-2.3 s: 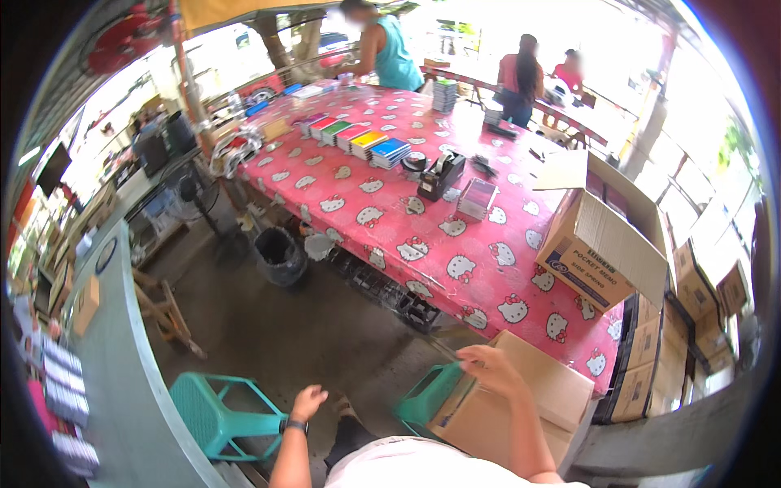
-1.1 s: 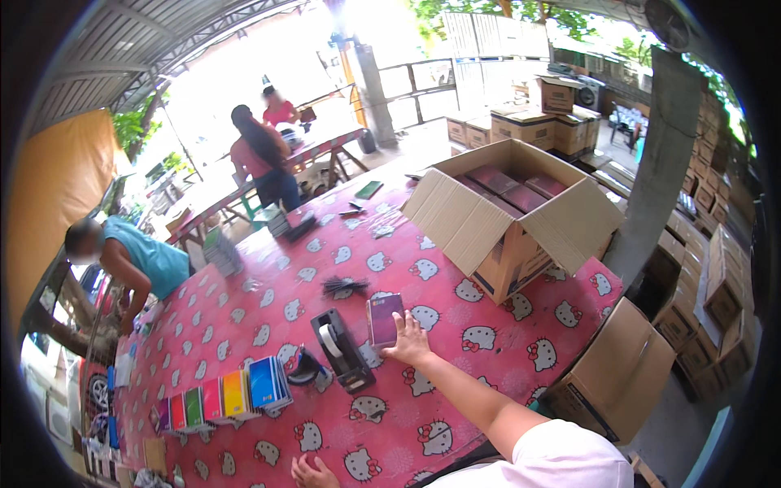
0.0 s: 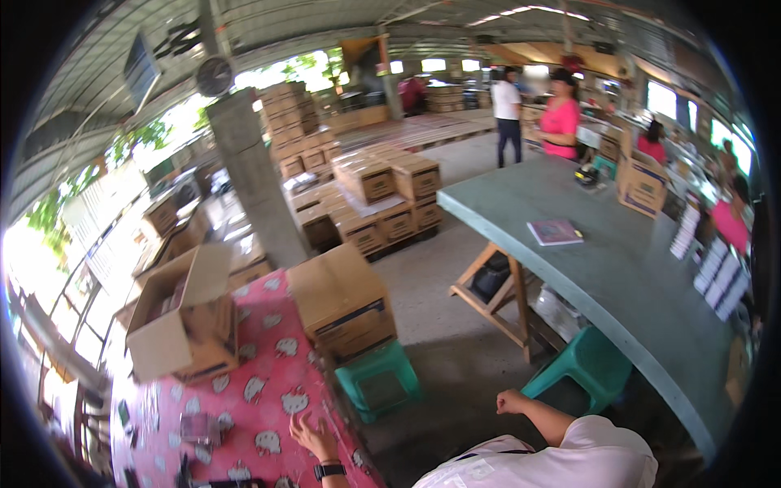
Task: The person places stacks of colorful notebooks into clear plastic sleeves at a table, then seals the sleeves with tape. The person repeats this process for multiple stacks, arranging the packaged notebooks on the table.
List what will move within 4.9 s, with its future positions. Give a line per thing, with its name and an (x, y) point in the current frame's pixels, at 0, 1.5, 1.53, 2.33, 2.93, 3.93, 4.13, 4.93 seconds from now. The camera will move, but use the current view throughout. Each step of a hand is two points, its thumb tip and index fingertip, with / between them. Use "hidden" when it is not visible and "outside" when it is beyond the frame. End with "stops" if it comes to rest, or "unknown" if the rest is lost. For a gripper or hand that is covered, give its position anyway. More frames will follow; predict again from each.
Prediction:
clear plastic wrapping sheet: hidden hidden hidden (301, 230) (304, 396) outside outside outside
bunch of clear plastic sheets: hidden (383, 165) (383, 165) (298, 225) (277, 376) outside outside outside
left hand: (322, 423)/(311, 417) (328, 430)/(318, 427) (328, 430)/(318, 427) (313, 441)/(306, 438) (301, 439)/(300, 427) outside unknown
right hand: (496, 411)/(499, 407) (425, 349)/(429, 351) (422, 346)/(426, 348) (323, 245)/(330, 223) (321, 409)/(306, 414) outside outside outside

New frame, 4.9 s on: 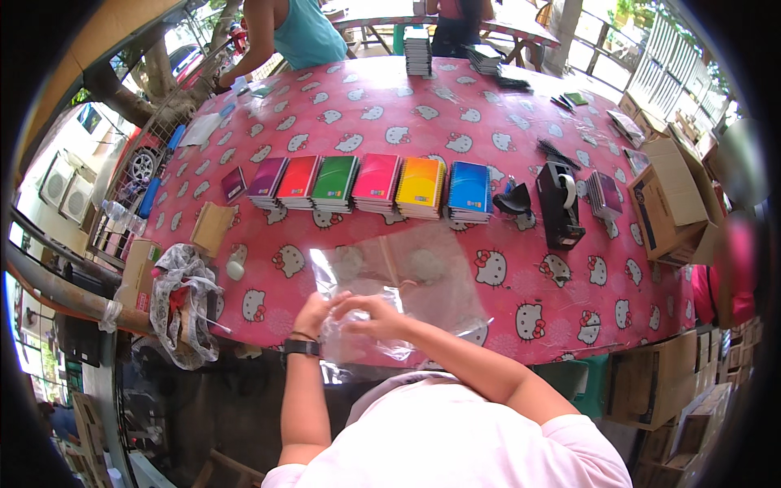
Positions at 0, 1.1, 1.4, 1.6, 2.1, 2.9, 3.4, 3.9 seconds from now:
stack of colorful spiral notebooks: hidden hidden hidden hidden (273, 182) (343, 261) (350, 280) (350, 274)
clear plastic wrapping sheet: (360, 311) (375, 281) (374, 279) (367, 278) (377, 285) stops
bunch of clear plastic sheets: (421, 288) (377, 281) (373, 279) (367, 278) (377, 285) stops
left hand: (343, 293)/(343, 292) (317, 265)/(299, 237) (365, 294)/(364, 266) (369, 285)/(367, 260) (363, 295)/(361, 275) (305, 257)/(335, 250) (341, 271)/(342, 266) (343, 270)/(342, 263)
right hand: (350, 325)/(341, 309) (441, 264)/(459, 241) (406, 283)/(413, 257) (351, 241)/(349, 223) (278, 201)/(276, 194) (344, 231)/(341, 220) (308, 200)/(309, 193) (295, 179)/(296, 175)

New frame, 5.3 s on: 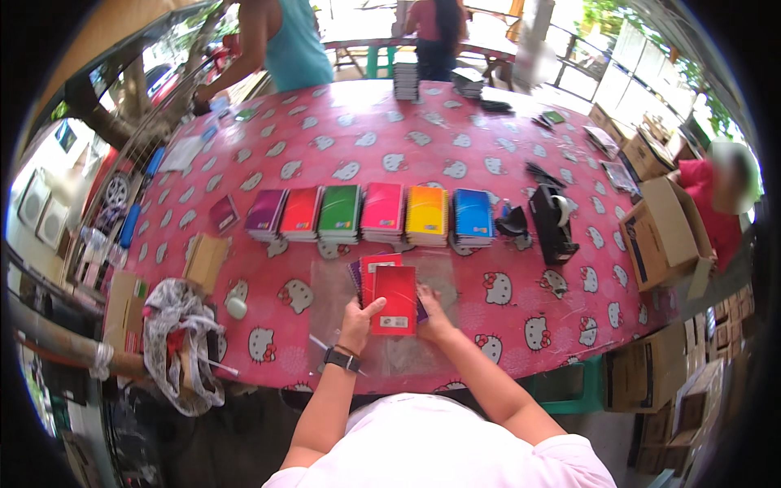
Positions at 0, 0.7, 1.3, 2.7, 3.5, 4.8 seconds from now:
stack of colorful spiral notebooks: (392, 296) (377, 306) (372, 305) (368, 302) (371, 305) (375, 302)
left hand: (383, 296)/(381, 287) (366, 307)/(368, 305) (362, 309)/(366, 305) (346, 297)/(363, 299) (360, 308)/(367, 302) (360, 306)/(366, 300)
right hand: (405, 308)/(403, 291) (364, 234)/(359, 214) (354, 230)/(352, 226) (391, 261)/(388, 255) (445, 218)/(467, 203) (478, 250)/(478, 237)

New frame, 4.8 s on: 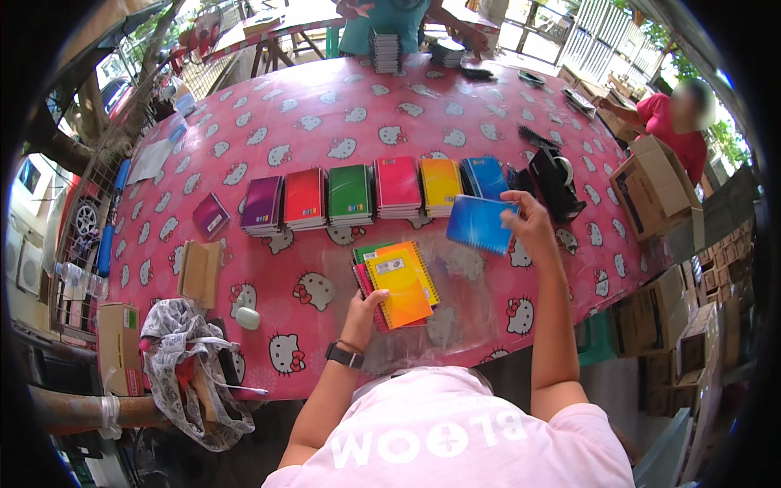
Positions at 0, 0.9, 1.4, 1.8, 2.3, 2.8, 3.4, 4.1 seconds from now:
left hand: (383, 291)/(385, 284) (414, 311)/(391, 255) (411, 315)/(389, 277) (413, 315)/(387, 278) (410, 303)/(390, 275) (402, 294)/(395, 294) (404, 302)/(399, 292) (405, 301)/(379, 295)
right hand: (503, 215)/(501, 202) (418, 304)/(424, 250) (413, 321)/(415, 270) (458, 286)/(472, 253) (442, 286)/(440, 258) (456, 264)/(458, 261) (455, 251)/(456, 247) (459, 248)/(463, 240)

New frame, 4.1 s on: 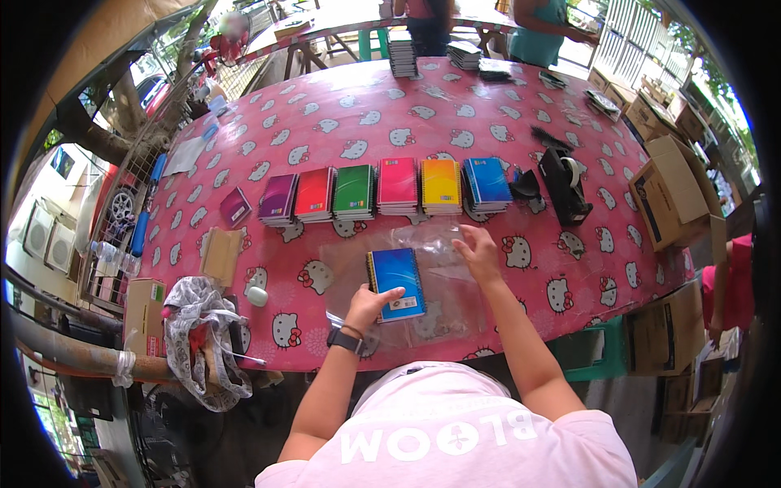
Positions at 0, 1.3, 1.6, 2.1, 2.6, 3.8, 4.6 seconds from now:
clear plastic wrapping sheet: (412, 283) (394, 285) (394, 285) (382, 281) (392, 275) (392, 279) (396, 281)
left hand: (399, 293)/(378, 286) (376, 289)/(377, 279) (382, 291)/(376, 279) (344, 307)/(335, 296) (383, 291)/(366, 279) (386, 284)/(367, 263) (384, 295)/(383, 278)
right hand: (457, 246)/(463, 238) (415, 278)/(424, 250) (408, 284)/(408, 256) (408, 285)/(406, 256) (378, 282)/(393, 282) (383, 273)/(389, 273) (402, 283)/(389, 275)

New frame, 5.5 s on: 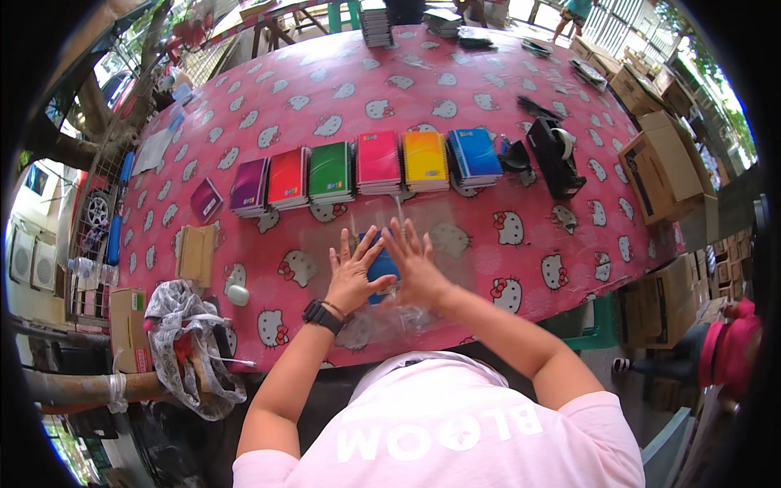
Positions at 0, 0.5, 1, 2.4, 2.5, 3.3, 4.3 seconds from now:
stack of colorful spiral notebooks: (382, 273) (380, 268) (378, 264) (392, 267) (391, 273) (402, 261) (404, 265)
clear plastic wrapping sheet: (386, 271) (385, 271) (382, 263) (394, 269) (393, 274) (402, 261) (404, 262)
left hand: (394, 282)/(383, 238) (386, 284)/(376, 241) (384, 283)/(373, 239) (376, 304)/(368, 261) (382, 299)/(368, 256) (412, 291)/(377, 236) (387, 317)/(404, 272)
right hand: (385, 311)/(382, 236) (451, 332)/(455, 327) (561, 170)/(563, 177) (433, 293)/(424, 255) (431, 296)/(422, 254) (441, 222)/(426, 210) (445, 305)/(405, 289)

